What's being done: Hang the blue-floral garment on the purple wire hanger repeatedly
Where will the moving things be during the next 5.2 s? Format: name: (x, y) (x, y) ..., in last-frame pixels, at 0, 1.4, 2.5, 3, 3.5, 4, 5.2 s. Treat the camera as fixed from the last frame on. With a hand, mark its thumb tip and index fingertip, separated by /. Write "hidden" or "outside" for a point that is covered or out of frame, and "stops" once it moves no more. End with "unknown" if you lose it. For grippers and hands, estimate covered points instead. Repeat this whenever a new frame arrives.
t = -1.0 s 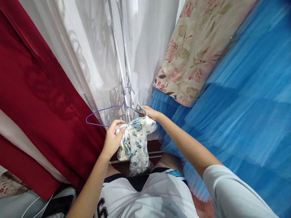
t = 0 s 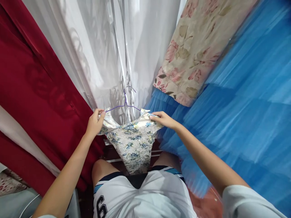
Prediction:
white garment with blue floral print: (133, 139) (134, 134) (132, 138) (131, 139) (140, 133) (140, 139) (148, 133)
purple wire hanger: (126, 113) (140, 106) (137, 113) stops
left hand: (105, 113)/(105, 111) (99, 126)/(112, 125) (118, 151)/(119, 148) (116, 155)/(107, 151) (140, 153)/(143, 155) (133, 131)/(130, 122) (130, 145)/(132, 146)
right hand: (150, 119)/(148, 120) (169, 114)/(164, 119) (136, 145)/(137, 149) (139, 148)/(141, 154) (143, 135)/(142, 139) (143, 117)/(144, 122) (162, 139)/(161, 144)

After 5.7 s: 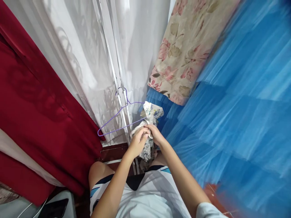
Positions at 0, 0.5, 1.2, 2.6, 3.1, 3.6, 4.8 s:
white garment with blue floral print: (149, 121) (148, 159) (125, 149) (133, 140) (136, 136) (130, 138) hidden
left hand: (149, 134)/(152, 136) (141, 147)/(144, 141) (95, 136)/(100, 132) (104, 121)/(105, 118) (102, 120)/(103, 118) (91, 127)/(92, 123) unknown
right hand: (145, 125)/(145, 130) (148, 148)/(151, 147) (142, 129)/(140, 118) unknown

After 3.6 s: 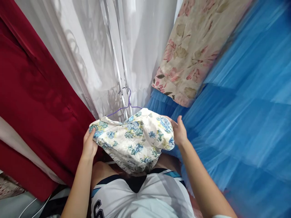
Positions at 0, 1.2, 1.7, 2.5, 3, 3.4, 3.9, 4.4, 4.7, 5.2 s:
white garment with blue floral print: (134, 139) hidden hidden (128, 141) (131, 140) (130, 137) (131, 133) (131, 134) (130, 143) (131, 137)

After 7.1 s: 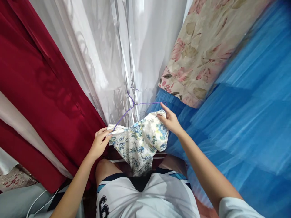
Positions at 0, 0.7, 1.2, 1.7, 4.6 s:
white garment with blue floral print: (141, 142) (138, 141) (139, 139) (132, 142) (134, 143)
left hand: (111, 135)/(113, 134) (105, 122)/(104, 115) (110, 123)/(109, 116) (99, 130)/(101, 128) unknown
right hand: (158, 116)/(161, 104) (164, 116)/(170, 117) unknown

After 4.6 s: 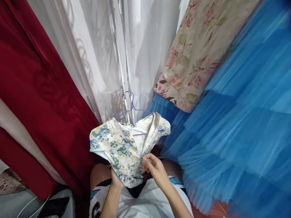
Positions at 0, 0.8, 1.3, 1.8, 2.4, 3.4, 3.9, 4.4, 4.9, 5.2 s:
white garment with blue floral print: (128, 147) (137, 141) (135, 140) (135, 142) (132, 140) (150, 137) (154, 131) (158, 136) (145, 168) (140, 163)
right hand: (143, 158)/(142, 162) (137, 163)/(139, 168) (137, 124)/(139, 128) (139, 124)/(141, 127) (139, 139)/(142, 142) (159, 143)/(160, 147) unknown

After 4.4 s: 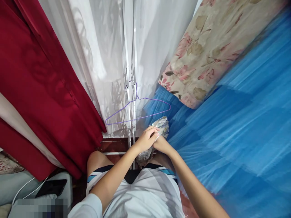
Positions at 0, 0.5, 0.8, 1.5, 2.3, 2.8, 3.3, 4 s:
white garment with blue floral print: (158, 130) (143, 159) (139, 155) (126, 140) (124, 142) (127, 144) (129, 145) (135, 137)
left hand: (159, 134)/(159, 138) (140, 152)/(138, 153) (119, 148)/(118, 153) (98, 124)/(101, 123) (97, 115)/(103, 114) (112, 119)/(111, 114) (114, 118)/(116, 116) (112, 121)/(114, 119)
right hand: (149, 141)/(148, 138) (143, 144)/(143, 148) (147, 138)/(151, 143) (139, 122)/(137, 119) (137, 128)/(137, 129) (143, 127)/(141, 127) (144, 129)/(143, 120) (153, 114)/(156, 103)

